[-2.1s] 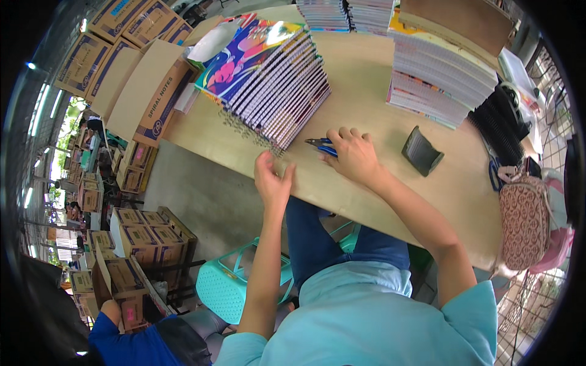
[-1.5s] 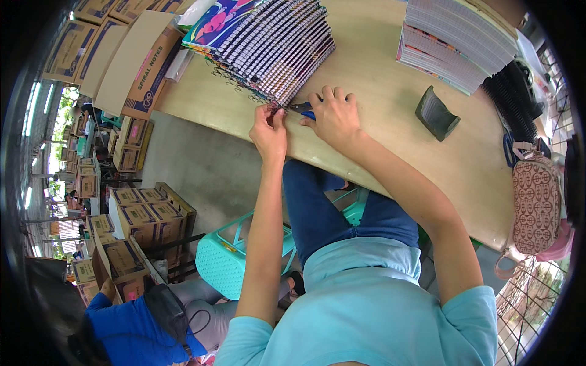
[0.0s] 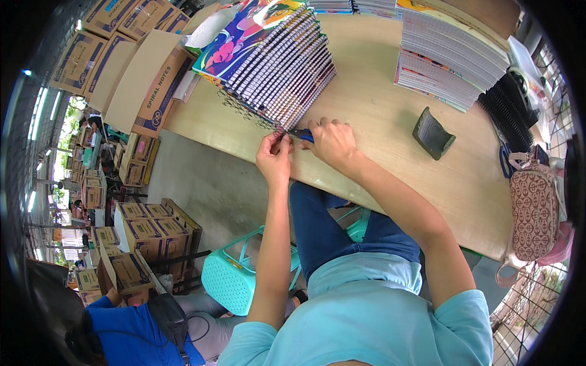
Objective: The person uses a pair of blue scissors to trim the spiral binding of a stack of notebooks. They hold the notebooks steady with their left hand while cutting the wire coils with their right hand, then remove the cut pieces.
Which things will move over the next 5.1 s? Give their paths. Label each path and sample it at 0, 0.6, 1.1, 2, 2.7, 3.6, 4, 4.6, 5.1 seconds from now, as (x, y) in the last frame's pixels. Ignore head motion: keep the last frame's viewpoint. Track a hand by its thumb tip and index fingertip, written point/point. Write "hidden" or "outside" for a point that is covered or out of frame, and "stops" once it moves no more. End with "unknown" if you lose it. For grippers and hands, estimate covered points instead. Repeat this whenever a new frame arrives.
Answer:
blue-handled wire cutters: (303, 135) (308, 136) (308, 133) (303, 134) (308, 134) (321, 123) (315, 120) (305, 120) (304, 119)
left hand: (286, 137)/(280, 132) (286, 137)/(282, 134) (286, 137)/(280, 133) (285, 138)/(279, 133) (283, 135)/(280, 132) (286, 127)/(281, 121) (291, 125)/(286, 119) (281, 125)/(277, 121) (278, 127)/(274, 122)
right hand: (303, 149)/(316, 132) (306, 146)/(320, 130) (308, 146)/(321, 126) (302, 145)/(315, 127) (305, 145)/(317, 129) (317, 136)/(330, 121) (310, 131)/(324, 115) (304, 131)/(316, 112) (303, 133)/(315, 110)

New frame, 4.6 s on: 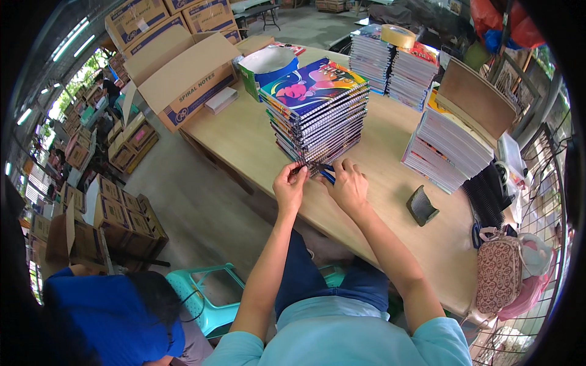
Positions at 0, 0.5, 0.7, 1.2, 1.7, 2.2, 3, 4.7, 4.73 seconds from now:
blue-handled wire cutters: (325, 171) (325, 170) (325, 169) (320, 170) (317, 167) (319, 165) (321, 160) (349, 198) (348, 197)
blue and green paper scrap container: (266, 70) (266, 70) (266, 70) (266, 70) (266, 70) (266, 70) (266, 70) (265, 78) (263, 82)
left hand: (304, 168)/(301, 164) (302, 169)/(299, 164) (301, 167)/(298, 162) (300, 166)/(297, 162) (295, 165)/(293, 158) (296, 162)/(293, 155) (299, 157)/(297, 154) (256, 96)/(248, 97) (254, 98)/(246, 99)
right hand: (321, 180)/(336, 167) (321, 181)/(336, 165) (320, 179)/(335, 164) (317, 179)/(332, 166) (315, 176)/(329, 166) (316, 174)/(331, 162) (317, 169)/(334, 159) (347, 206)/(352, 188) (347, 205)/(352, 187)

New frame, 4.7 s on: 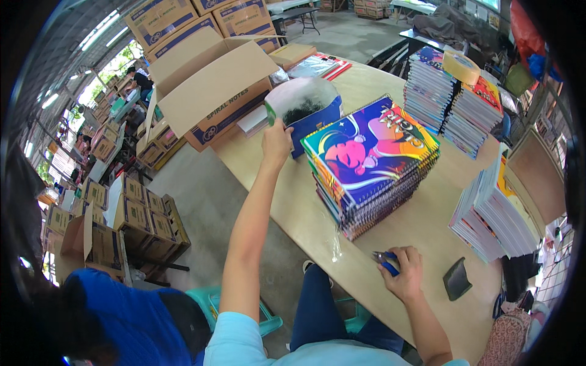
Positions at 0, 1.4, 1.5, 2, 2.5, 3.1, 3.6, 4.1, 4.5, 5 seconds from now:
blue-handled wire cutters: (386, 262) (361, 222) (362, 224) (364, 220) (362, 219) (365, 215) (367, 216) (366, 211) (373, 212) (374, 211)
blue and green paper scrap container: (304, 112) (282, 147) stops
left hand: (291, 128)/(283, 129) (338, 216)/(334, 209) (338, 216)/(335, 210) (339, 216)/(335, 208) (337, 215)/(332, 205) (339, 212)/(334, 203) stops
right hand: (383, 268)/(393, 253) (356, 234)/(373, 221) (358, 235)/(375, 222) (365, 231)/(380, 218) (361, 230)/(380, 216) (366, 230)/(382, 216) (369, 230)/(384, 217) (367, 225)/(385, 211) (369, 222)/(391, 210) (374, 224)/(390, 210)

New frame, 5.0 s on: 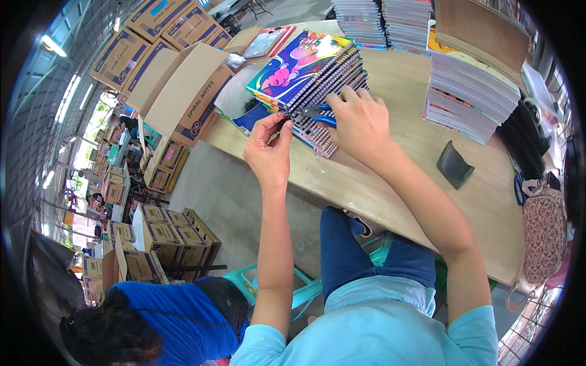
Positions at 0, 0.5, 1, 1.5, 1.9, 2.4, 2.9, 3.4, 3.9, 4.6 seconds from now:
blue-handled wire cutters: (320, 113) (315, 115) (318, 108) (318, 109) (318, 111) (364, 123) (318, 125) (313, 126) (319, 128) (319, 133)
left hand: (289, 122)/(281, 115) (289, 123)/(278, 112) (288, 119)/(282, 103) (285, 119)/(279, 106) (287, 121)/(282, 108) (255, 75)/(241, 62) (308, 90)/(314, 71) (308, 92)/(314, 73) (311, 100)/(316, 70) (309, 102)/(316, 70)
right hand: (325, 125)/(335, 108) (323, 126)/(333, 113) (321, 118)/(333, 96) (318, 120)/(335, 100) (315, 122)/(335, 109) (354, 134)/(357, 115) (315, 137)/(325, 113) (310, 133)/(319, 123) (316, 137)/(327, 118) (314, 140)/(324, 132)

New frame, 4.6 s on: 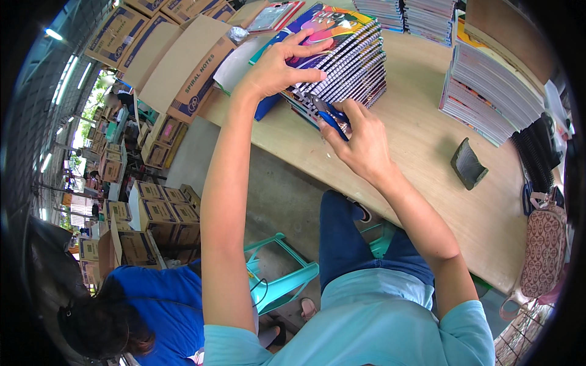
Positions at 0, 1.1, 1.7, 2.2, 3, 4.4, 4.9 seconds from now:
blue-handled wire cutters: (330, 115) (335, 119) (340, 138) (346, 138) (349, 125) (347, 136) (354, 134)
right hand: (324, 123)/(335, 114) (330, 127)/(341, 115) (332, 128)/(334, 129) (336, 132)/(340, 130) (343, 134)/(355, 121) (341, 146)/(354, 128) (345, 142)/(354, 133)

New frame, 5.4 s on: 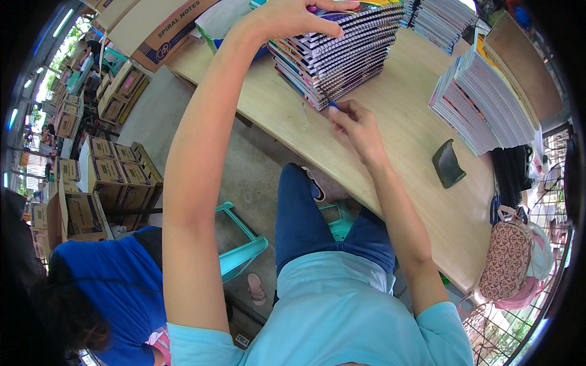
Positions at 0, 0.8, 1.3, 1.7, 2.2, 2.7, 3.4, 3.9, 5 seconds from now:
blue-handled wire cutters: (332, 105) (337, 110) (338, 111) (343, 114) (339, 118) (347, 124) (341, 116) stops
right hand: (332, 111)/(335, 111) (330, 113)/(342, 107) (332, 116)/(347, 107) (336, 118)/(349, 111) (332, 123)/(345, 117) (335, 116)/(340, 122) (337, 124)/(345, 117) (334, 130)/(345, 116) (336, 122)/(344, 118)

